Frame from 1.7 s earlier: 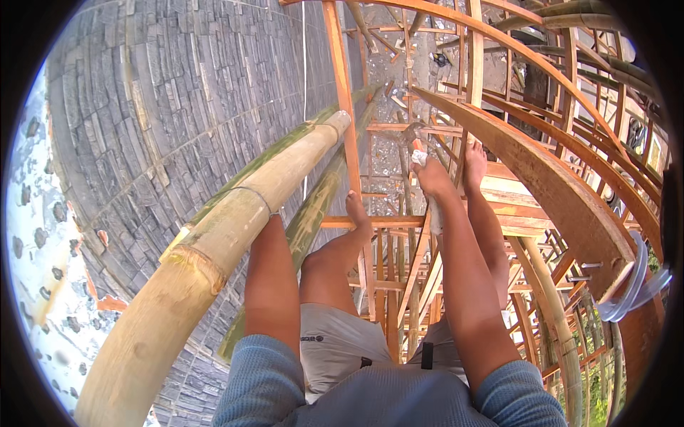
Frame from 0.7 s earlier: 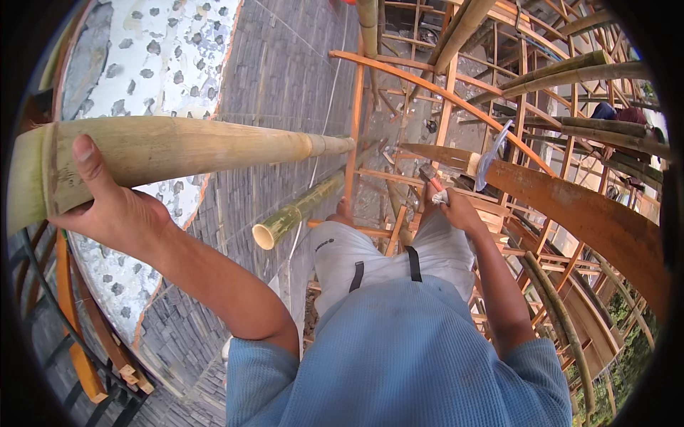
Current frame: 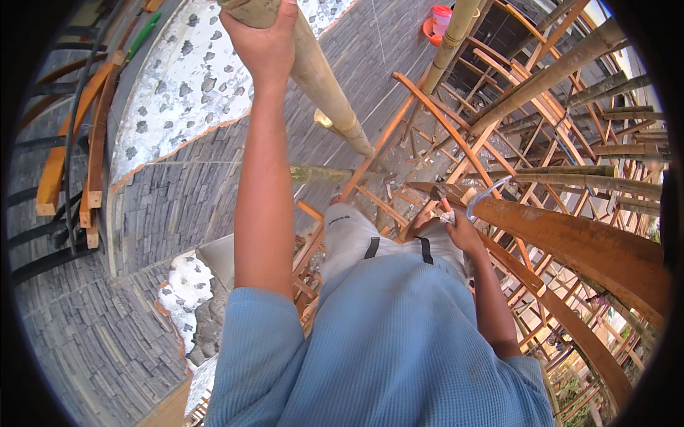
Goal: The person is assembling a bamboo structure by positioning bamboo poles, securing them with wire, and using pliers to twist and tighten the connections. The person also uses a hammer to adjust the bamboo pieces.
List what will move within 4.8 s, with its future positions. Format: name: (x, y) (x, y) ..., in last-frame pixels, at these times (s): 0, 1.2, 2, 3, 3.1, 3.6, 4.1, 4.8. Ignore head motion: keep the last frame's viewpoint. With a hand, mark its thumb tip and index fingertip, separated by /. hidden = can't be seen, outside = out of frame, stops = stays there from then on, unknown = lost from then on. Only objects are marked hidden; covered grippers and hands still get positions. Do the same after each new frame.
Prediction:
claw hammer with wrapped orange handle: (449, 218) (459, 210) (459, 213) (360, 63) (356, 61) (354, 81) (352, 74) (373, 78)
left hand: (273, 2)/outside (294, 3)/outside (297, 0)/(246, 2) (314, 125)/(314, 124) (325, 118)/(315, 115) (330, 114)/(328, 108) (335, 111)/(319, 101) (324, 98)/(342, 105)
right hand: (447, 224)/(450, 212) (456, 216)/(457, 209) (455, 220)/(456, 207) (327, 77)/(354, 41) (325, 69)/(353, 37) (321, 78)/(349, 49) (319, 77)/(345, 49) (361, 49)/(362, 57)

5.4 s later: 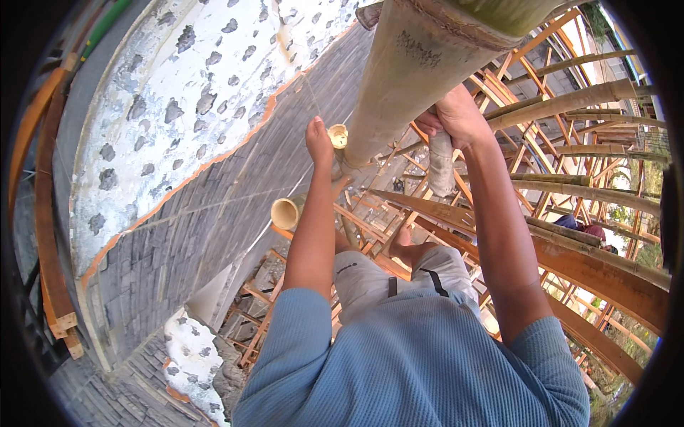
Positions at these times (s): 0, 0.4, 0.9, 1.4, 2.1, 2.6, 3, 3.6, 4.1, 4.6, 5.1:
claw hammer with wrapped orange handle: (435, 123) (445, 129) (452, 79) (393, 89) (399, 90) (429, 92) (489, 245) (487, 256) (477, 259) (116, 215) (69, 122)
left hand: (315, 118)/(318, 117) (329, 117)/(337, 121) (330, 118)/(334, 115) (319, 120)/(320, 117) (308, 113)/(309, 111) (421, 12)/outside (394, 3)/outside (342, 28)/outside outside (168, 303)/(182, 293) unknown
right hand: (411, 74)/(409, 90) (426, 72)/(400, 94) (431, 82)/(381, 84) (366, 107)/(344, 101) (358, 100)/(345, 106) (365, 114)/(397, 84) (463, 240)/(471, 227) (464, 256)/(471, 244) (459, 254)/(465, 244) (159, 193)/(129, 127) (78, 122)/(68, 99)

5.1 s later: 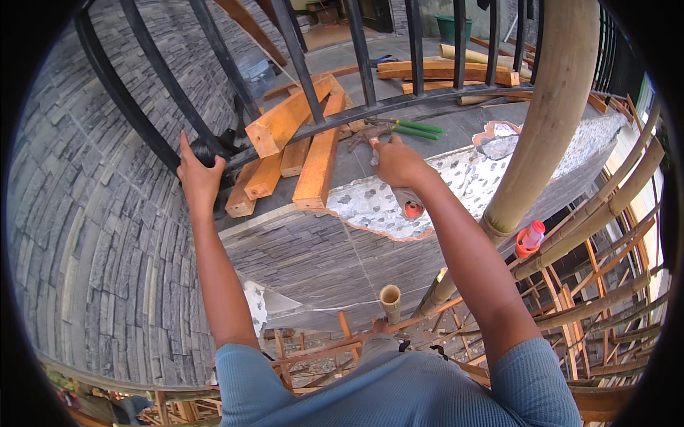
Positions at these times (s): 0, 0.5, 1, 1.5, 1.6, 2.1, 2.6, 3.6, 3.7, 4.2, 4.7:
claw hammer with wrapped orange handle: (385, 160) (375, 144) (374, 127) (374, 127) (374, 127) (374, 127) (374, 127) (374, 127) (374, 127) (374, 127) hidden
bundle of dark tie wire: (212, 147) (202, 154) (192, 195) (212, 204) (211, 206) (217, 211) (212, 214) (211, 191) (196, 193) (175, 165) hidden
length of thin tie wire: hidden hidden hidden hidden hidden (247, 214) (250, 220) (265, 244) (280, 235) (441, 315) (541, 352)
left hand: (217, 158)/(183, 134) (202, 151)/(189, 135) (210, 202)/(178, 191) (243, 225)/(198, 211) (241, 227)/(194, 215) (244, 228)/(201, 208) (243, 229)/(204, 203) (224, 203)/(207, 191) (202, 205)/(187, 196) (158, 159)/(139, 166) (517, 331)/(525, 308)
right hand: (385, 164)/(380, 145) (391, 169)/(390, 156) (350, 234)/(339, 228) (245, 220)/(243, 211) (249, 217)/(247, 211) (261, 225)/(257, 221) (255, 232)/(260, 227) (280, 273)/(290, 270) (309, 267)/(321, 267) (491, 379)/(488, 376) (529, 363)/(530, 359)

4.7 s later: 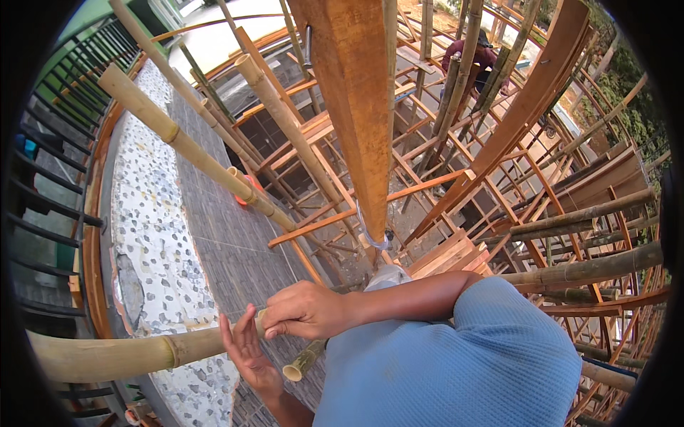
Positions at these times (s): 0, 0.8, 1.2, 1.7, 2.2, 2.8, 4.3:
length of thin tie wire: (260, 318) (347, 243) (362, 230) (385, 197) (389, 231) (328, 274) (304, 312)
left hand: (238, 363)/(229, 324) (252, 318)/(254, 321) (288, 271)/(288, 278) (295, 256)/(296, 266) (315, 268)/(315, 279) (243, 248)/(255, 257) (239, 245)/(249, 253)
right hand: (272, 337)/(271, 331) (380, 227)/(367, 219) (416, 205)/(400, 216) (444, 190)/(429, 179) (468, 176)/(457, 173) (427, 301)/(425, 300) (362, 347)/(355, 347)

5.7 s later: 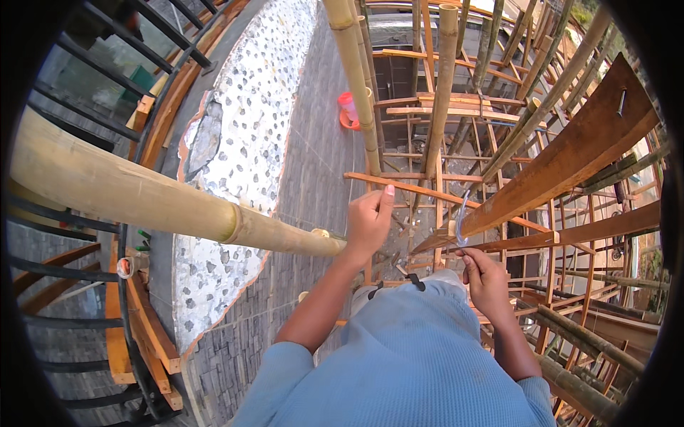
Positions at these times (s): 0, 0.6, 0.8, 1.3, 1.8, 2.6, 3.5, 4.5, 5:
length of thin tie wire: (422, 230) (398, 236) (379, 220) (366, 142) (362, 225) (339, 283) (317, 282) (238, 235) (192, 318)
left hand: (389, 188)/(387, 206) (351, 133)/(356, 146) (319, 129)/(334, 127) (305, 118)/(309, 122) (328, 246)/(329, 245) (290, 264)/(292, 266) (258, 257)/(272, 262) (173, 269)/(187, 290) (88, 311)/(112, 330)
right hand: (458, 263)/(451, 259) (430, 283)/(423, 283) (423, 280)/(417, 285) (424, 215)/(424, 187) (390, 205)/(381, 199) (388, 306)/(384, 306) (364, 303)/(349, 298) (377, 225)/(381, 233) (299, 308)/(316, 317)

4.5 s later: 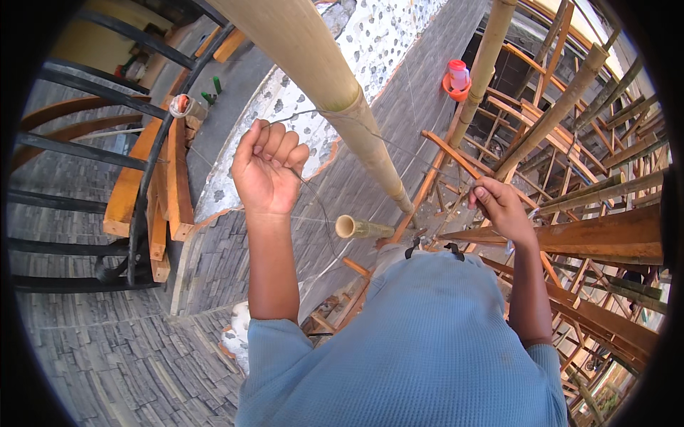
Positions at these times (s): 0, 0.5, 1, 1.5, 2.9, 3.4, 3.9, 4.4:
length of thin tie wire: (347, 120) (248, 180) (245, 133) (282, 84) (265, 195) (288, 231) (325, 198) (336, 207)
left hand: (251, 119)/(255, 150) (115, 120)/(135, 155) (107, 123)/(129, 154) (205, 67)/(200, 126) (70, 180)/(111, 192) (101, 200)/(131, 211) (201, 151)/(222, 123) (208, 124)/(236, 103)
right hand: (476, 190)/(472, 200) (362, 228)/(372, 247) (419, 180)/(419, 184) (427, 193)/(440, 87) (375, 222)/(386, 253) (393, 250)/(400, 278) (415, 230)/(410, 251) (422, 250)/(423, 275)

